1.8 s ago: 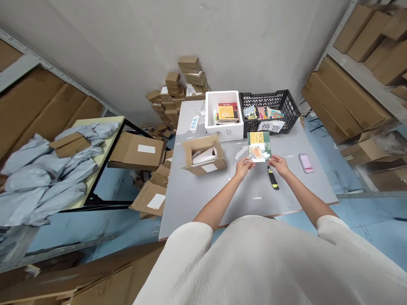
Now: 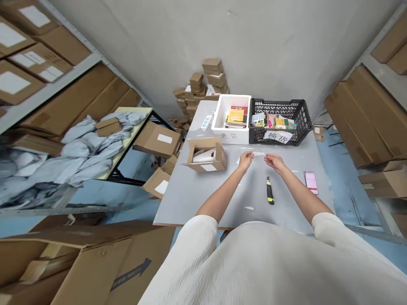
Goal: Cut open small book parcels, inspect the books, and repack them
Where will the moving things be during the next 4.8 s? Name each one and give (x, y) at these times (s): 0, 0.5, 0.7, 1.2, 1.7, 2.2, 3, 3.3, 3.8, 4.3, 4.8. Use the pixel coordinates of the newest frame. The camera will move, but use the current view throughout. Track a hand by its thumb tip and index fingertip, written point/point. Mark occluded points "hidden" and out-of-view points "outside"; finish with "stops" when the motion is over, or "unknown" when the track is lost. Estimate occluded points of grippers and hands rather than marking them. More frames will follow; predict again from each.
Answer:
opened cardboard box with packing paper: (206, 155) (206, 155) (206, 155) (211, 157) (205, 161) (184, 168) (173, 171) (169, 172) stops
left hand: (255, 154)/(253, 153) (214, 178)/(211, 176) (197, 178)/(193, 172) (198, 169)/(196, 165) (191, 178)/(185, 173) (162, 185)/(156, 181) unknown
right hand: (265, 157)/(266, 155) (232, 165)/(233, 162) (222, 167)/(224, 160) (217, 168)/(219, 163) (212, 171)/(216, 165) (182, 175)/(185, 171) (160, 176)/(168, 166) (158, 181)/(161, 175) (153, 199)/(156, 195) (110, 237)/(115, 231) outside/(54, 296)

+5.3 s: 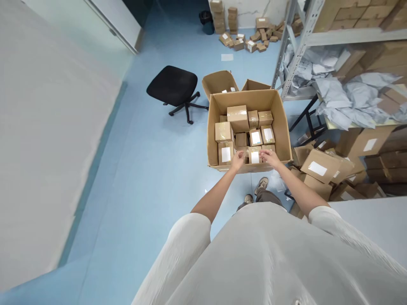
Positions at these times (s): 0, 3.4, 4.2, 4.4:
oblong parcel with yellowish tape: (223, 132) (274, 118) (394, 211) (406, 241)
left hand: (244, 157)/(245, 152) (268, 136)/(263, 119) (364, 214)/(370, 191) unknown
right hand: (259, 154)/(259, 152) (274, 135)/(278, 129) (378, 229)/(381, 221) (386, 253)/(390, 247)

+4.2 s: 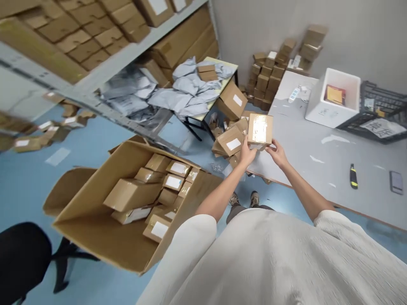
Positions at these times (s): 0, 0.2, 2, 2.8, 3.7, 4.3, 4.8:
oblong parcel with yellowish tape: (259, 130) (277, 136) (297, 140) stops
small taped parcel with white labels: (158, 229) (158, 229) (158, 229) (163, 230) (134, 209) (165, 151) (258, 142)
right hand: (265, 148)/(265, 140) (283, 150)/(284, 143) (171, 210)/(168, 209) (178, 227)/(174, 221) (162, 203)/(158, 193) (199, 155)/(203, 141) (264, 153)/(265, 144)

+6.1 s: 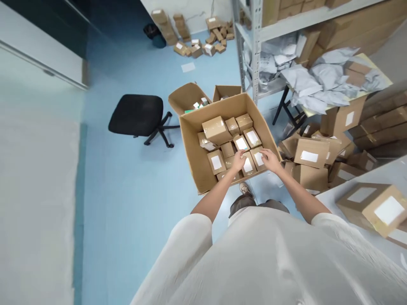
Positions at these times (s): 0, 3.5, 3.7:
larger cardboard parcel with white label: (216, 130) (353, 182) (368, 192)
left hand: (245, 157)/(246, 150) (332, 190)/(332, 167) (345, 196)/(348, 173)
right hand: (262, 157)/(257, 152) (355, 208)/(368, 197) (367, 216)/(381, 207)

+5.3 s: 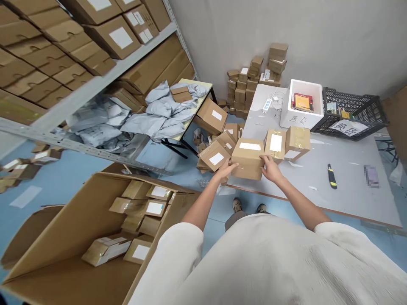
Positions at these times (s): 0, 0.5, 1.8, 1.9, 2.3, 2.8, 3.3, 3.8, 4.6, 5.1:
oblong parcel with yellowish tape: (297, 143) (297, 143) (299, 140) (301, 139) (307, 142) (312, 151) (313, 154) stops
small taped parcel with white labels: (275, 145) (275, 145) (275, 145) (275, 145) (275, 145) (275, 145) (263, 144) (271, 145) (275, 144) (271, 148)
larger cardboard parcel with white label: (248, 158) (250, 154) (248, 143) stops
right hand: (262, 167)/(259, 156) (256, 170)/(255, 170) (290, 149)/(291, 142) (295, 149)/(298, 141) (310, 149)/(313, 143) (319, 161)/(320, 159) (299, 157)/(298, 150) (278, 157)/(276, 152) (276, 155)/(282, 149) (283, 157)/(281, 152)

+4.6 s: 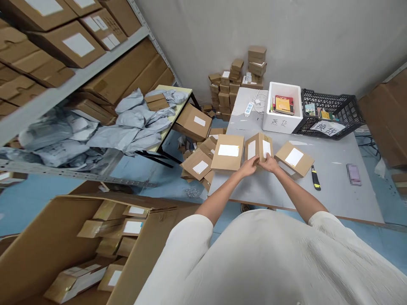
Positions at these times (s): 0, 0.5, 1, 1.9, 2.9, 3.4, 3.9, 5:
oblong parcel with yellowish tape: (294, 159) (294, 159) (294, 159) (293, 159) (299, 163) (302, 165) (309, 169) (309, 166)
left hand: (255, 167)/(260, 157) (242, 172)/(243, 157) (239, 169)/(243, 155) (280, 166)/(283, 158) (288, 171)/(287, 162) (292, 165)/(283, 153) (298, 165)/(292, 150) (295, 168)/(290, 157)
right hand: (258, 161)/(264, 155) (265, 164)/(263, 158) (264, 163)/(262, 157) (297, 166)/(296, 161) (310, 172)/(308, 164) unknown

